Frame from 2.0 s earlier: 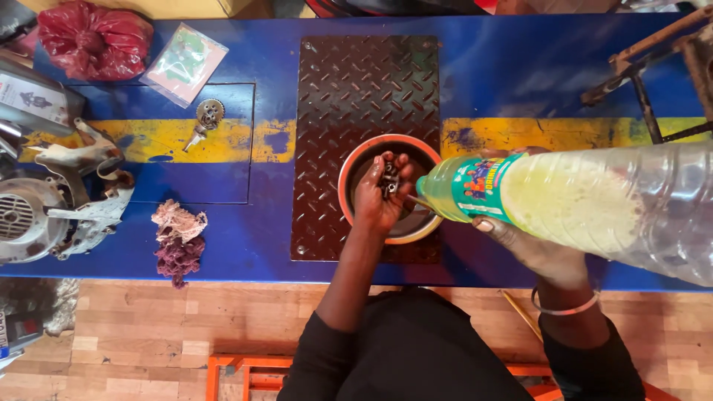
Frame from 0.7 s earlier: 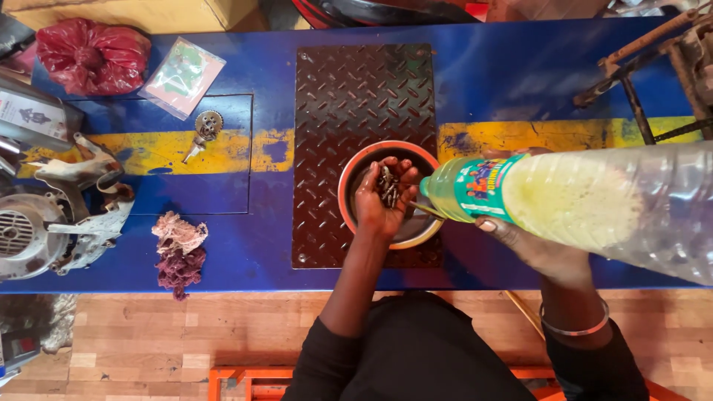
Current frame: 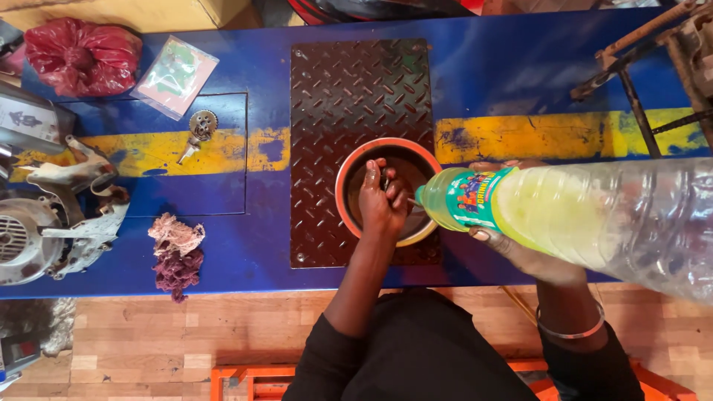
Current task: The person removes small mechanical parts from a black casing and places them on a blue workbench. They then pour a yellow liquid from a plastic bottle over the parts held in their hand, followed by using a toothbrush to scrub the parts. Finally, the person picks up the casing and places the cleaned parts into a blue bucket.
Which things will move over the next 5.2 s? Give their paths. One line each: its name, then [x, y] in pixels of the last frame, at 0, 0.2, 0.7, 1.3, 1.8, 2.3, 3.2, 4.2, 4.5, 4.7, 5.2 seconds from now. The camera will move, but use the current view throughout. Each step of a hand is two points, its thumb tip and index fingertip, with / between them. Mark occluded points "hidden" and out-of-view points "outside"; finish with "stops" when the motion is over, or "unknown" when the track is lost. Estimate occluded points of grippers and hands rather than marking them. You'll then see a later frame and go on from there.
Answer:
handful of small metal bolts and parts: [387, 184] [383, 187] [398, 184] [386, 185] [391, 188] [392, 189] [391, 185] [402, 190] [394, 192] [392, 186] [386, 184]
left hand: [367, 164]/[382, 163] [361, 163]/[378, 173] [400, 166]/[408, 167] [377, 169]/[389, 155] [378, 160]/[393, 170] [389, 165]/[396, 156] [378, 166]/[395, 156] [405, 165]/[414, 179] [395, 171]/[399, 158] [402, 169]/[407, 166] [378, 161]/[388, 168]

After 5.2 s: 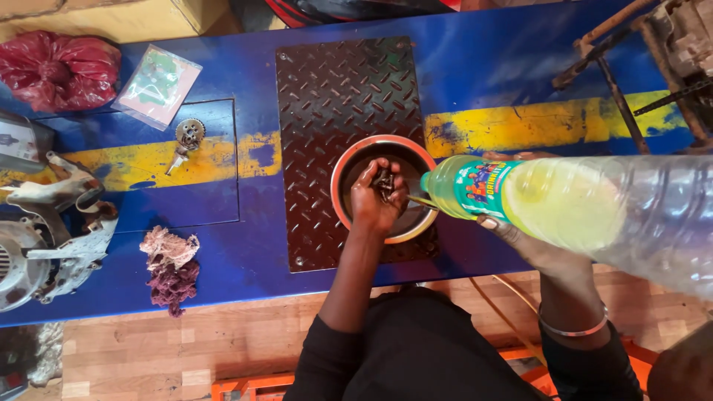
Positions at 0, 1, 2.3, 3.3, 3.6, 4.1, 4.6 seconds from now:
plastic bottle of yellow liquid: [570, 206] [573, 225] [577, 225] [579, 226] [579, 228] [579, 227] [568, 231]
left hand: [373, 161]/[385, 167] [365, 164]/[389, 141] [362, 166]/[374, 149] [372, 160]/[384, 161] [381, 161]/[390, 158] [378, 160]/[390, 167] [379, 157]/[391, 173]
right hand: [483, 222]/[518, 163] [499, 240]/[537, 185] [504, 242]/[529, 181] [506, 245]/[532, 183] [515, 243]/[532, 183] [500, 240]/[527, 182] [514, 237]/[531, 182]

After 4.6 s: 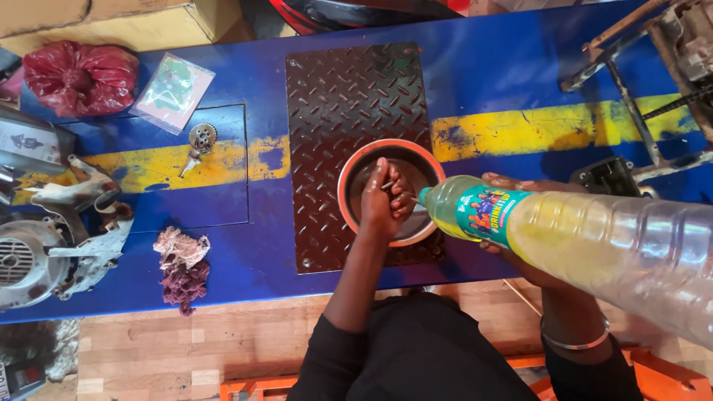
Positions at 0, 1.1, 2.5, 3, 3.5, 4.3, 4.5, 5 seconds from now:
plastic bottle of yellow liquid: [570, 235] [589, 241] [593, 230] [563, 230] [567, 230] [572, 229] [576, 234] [589, 238]
left hand: [382, 161]/[395, 176] [385, 165]/[393, 159] [378, 161]/[390, 163] [360, 165]/[370, 149] [371, 167]/[389, 154] [371, 159]/[390, 162] [383, 159]/[393, 170] [382, 166]/[395, 167]
right hand: [515, 241]/[533, 186] [514, 255]/[545, 192] [515, 245]/[553, 181] [537, 223]/[548, 174] [502, 238]/[532, 179] [494, 244]/[531, 182] [496, 247]/[536, 185] [508, 252]/[543, 189]

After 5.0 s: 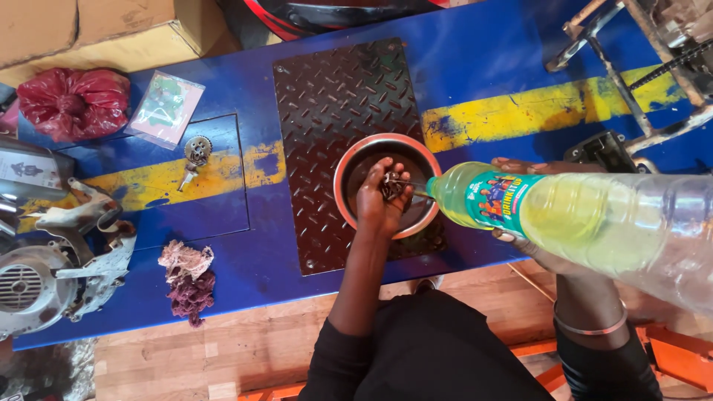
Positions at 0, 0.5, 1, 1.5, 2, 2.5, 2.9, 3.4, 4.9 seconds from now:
plastic bottle of yellow liquid: [579, 219] [578, 224] [579, 224] [577, 230] [581, 231] [579, 227] [579, 228] [579, 234] [584, 235]
left hand: [375, 165]/[388, 165] [383, 160]/[397, 168] [383, 165]/[400, 162] [389, 163]/[401, 155] [373, 162]/[393, 151] [395, 152]/[408, 165] [374, 155]/[388, 159] [392, 153]/[403, 161] [375, 160]/[386, 151]
right hand: [501, 239]/[531, 173] [500, 244]/[530, 176] [502, 240]/[535, 175] [503, 232]/[534, 174] [506, 214]/[534, 162] [517, 203]/[537, 165] [523, 201]/[543, 163] [515, 224]/[541, 163] [509, 244]/[548, 180]

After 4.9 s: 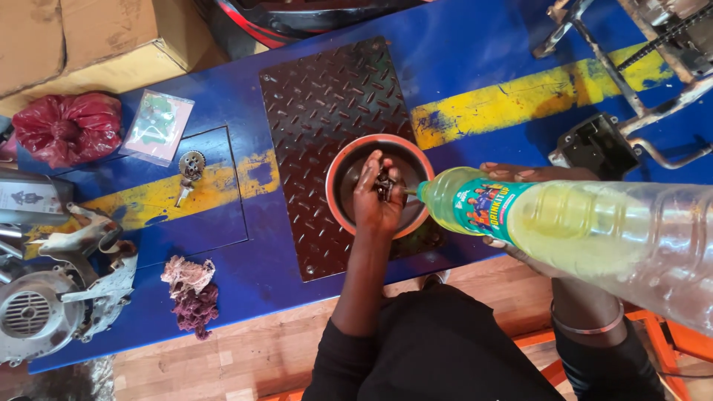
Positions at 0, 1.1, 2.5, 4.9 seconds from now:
plastic bottle of yellow liquid: [570, 228] [571, 223] [566, 216] [551, 96]
left hand: [366, 162]/[376, 153] [362, 163]/[379, 156] [374, 159]/[397, 149] [418, 116]/[428, 130]
right hand: [498, 241]/[531, 174] [507, 195]/[516, 155] [574, 176]/[536, 150] unknown

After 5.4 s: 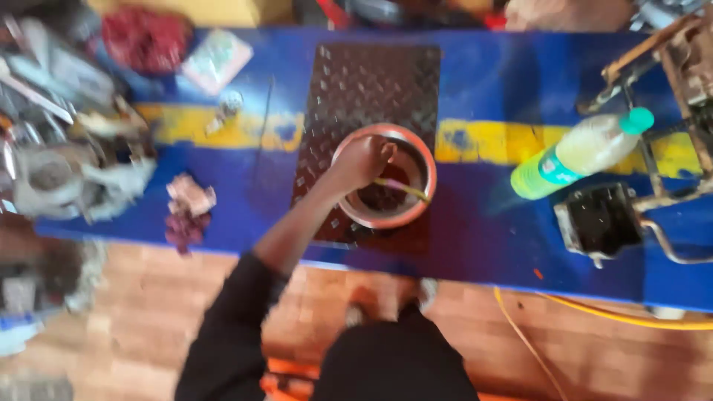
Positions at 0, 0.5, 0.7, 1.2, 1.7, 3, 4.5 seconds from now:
handful of small metal bolts and parts: hidden hidden [237, 215] [220, 291] [230, 290] [245, 266] [249, 258]
blue air blow gun with yellow hose: hidden hidden hidden [230, 311] [228, 292] [252, 288] [259, 276]
left hand: [391, 151]/[387, 149] [320, 148]/[327, 165] [230, 189]/[244, 200] [203, 277]/[210, 278] [222, 269]/[230, 275] [233, 244]/[242, 250] [240, 238]/[247, 244]

